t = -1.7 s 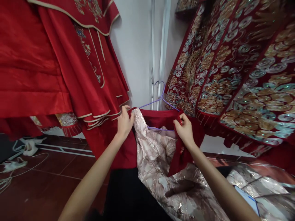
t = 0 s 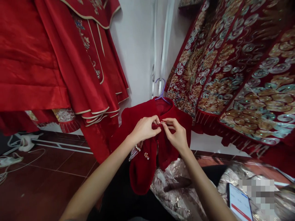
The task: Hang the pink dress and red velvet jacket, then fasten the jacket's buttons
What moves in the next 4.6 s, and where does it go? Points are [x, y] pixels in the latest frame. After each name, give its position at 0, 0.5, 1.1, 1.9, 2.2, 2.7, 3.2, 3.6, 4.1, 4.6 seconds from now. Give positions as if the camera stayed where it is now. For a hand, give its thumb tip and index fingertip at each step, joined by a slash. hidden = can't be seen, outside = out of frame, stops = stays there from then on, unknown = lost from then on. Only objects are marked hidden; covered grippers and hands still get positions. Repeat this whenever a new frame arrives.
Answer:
left hand: [159, 129]/[160, 125] [162, 127]/[162, 127] [165, 129]/[166, 129] [150, 137]/[157, 142] [147, 140]/[146, 147] [147, 141]/[143, 139] [147, 139]/[144, 134] [145, 137]/[145, 134] [145, 138]/[144, 134] [153, 165]/[154, 156]
right hand: [164, 125]/[163, 121] [165, 126]/[169, 118] [165, 126]/[166, 118] [166, 147]/[165, 138] [153, 148]/[153, 146] [151, 149]/[152, 143] [151, 138]/[151, 135] [150, 136]/[150, 135] [151, 136]/[150, 135] [163, 153]/[160, 151]

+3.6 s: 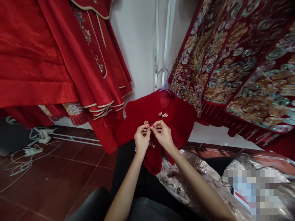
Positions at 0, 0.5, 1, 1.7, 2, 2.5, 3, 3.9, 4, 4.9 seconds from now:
left hand: [149, 129]/[149, 126] [149, 129]/[148, 125] [156, 154]/[157, 145] [156, 153]/[155, 145] [155, 149]/[153, 145] [151, 148]/[152, 145] [150, 150]/[148, 145] [154, 149]/[152, 149] [155, 149]/[152, 149] [151, 126]/[151, 125]
right hand: [153, 127]/[154, 126] [154, 127]/[153, 126] [167, 144]/[163, 142] [157, 149]/[157, 146] [156, 147]/[156, 145] [154, 146]/[154, 145] [162, 152]/[160, 143] [157, 153]/[158, 148] [157, 153]/[159, 149] [167, 152]/[167, 149]

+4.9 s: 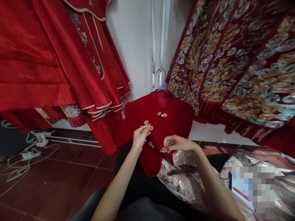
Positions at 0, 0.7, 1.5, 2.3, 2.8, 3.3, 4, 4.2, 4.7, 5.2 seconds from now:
red velvet jacket: [158, 126] [160, 130] [160, 128] [161, 124] [162, 124] [163, 124] [164, 123] [165, 123] [150, 128] [136, 128]
left hand: [150, 125]/[150, 125] [163, 117]/[163, 112] [164, 115]/[166, 114] [163, 112]/[162, 114] [163, 115]/[162, 115] [166, 112]/[164, 114] [166, 114]/[164, 115] [162, 115]/[160, 116] [140, 109]/[140, 113] [139, 104]/[136, 104]
right hand: [167, 151]/[166, 148] [172, 153]/[171, 149] [169, 157]/[166, 149] [170, 154]/[167, 148] [170, 152]/[169, 147] [169, 148]/[168, 146] [169, 129]/[167, 129] [165, 116]/[164, 113] [167, 112]/[176, 106] [178, 102]/[184, 105]

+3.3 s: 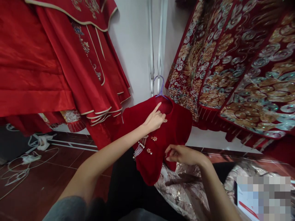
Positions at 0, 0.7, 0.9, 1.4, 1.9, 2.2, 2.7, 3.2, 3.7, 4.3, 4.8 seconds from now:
pink brocade dress: [181, 184] [181, 184] [181, 184] [181, 184] [181, 184] [170, 166] [172, 167] [171, 168] [171, 169] [173, 172] [172, 171]
red velvet jacket: [158, 133] [158, 132] [158, 132] [144, 137] [129, 137] [126, 140] [125, 140] [128, 148] stops
left hand: [164, 119]/[163, 121] [164, 121]/[163, 122] [161, 121]/[158, 122] [138, 115]/[138, 120] [137, 111]/[134, 110] [136, 108]/[131, 111] [135, 103]/[135, 107] unknown
right hand: [167, 157]/[166, 154] [167, 137]/[165, 137] [162, 123]/[161, 119] [166, 118]/[174, 113] [177, 109]/[183, 111] [180, 110]/[184, 117] [193, 124]/[190, 124] [196, 112]/[194, 111] [202, 111]/[202, 112] [195, 141]/[193, 140] [213, 129]/[213, 129]

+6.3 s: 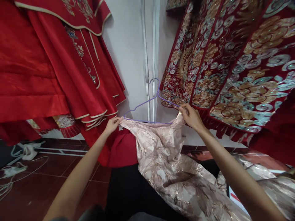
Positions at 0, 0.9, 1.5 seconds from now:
left hand: [123, 119]/[122, 120] [125, 120]/[125, 120] [127, 113]/[127, 113]

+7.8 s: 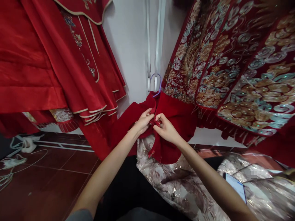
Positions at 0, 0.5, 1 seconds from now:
left hand: [155, 115]/[152, 114] [156, 124]/[155, 119] [157, 126]/[154, 123]
right hand: [155, 126]/[158, 121] [161, 129]/[162, 124] [160, 124]/[156, 121]

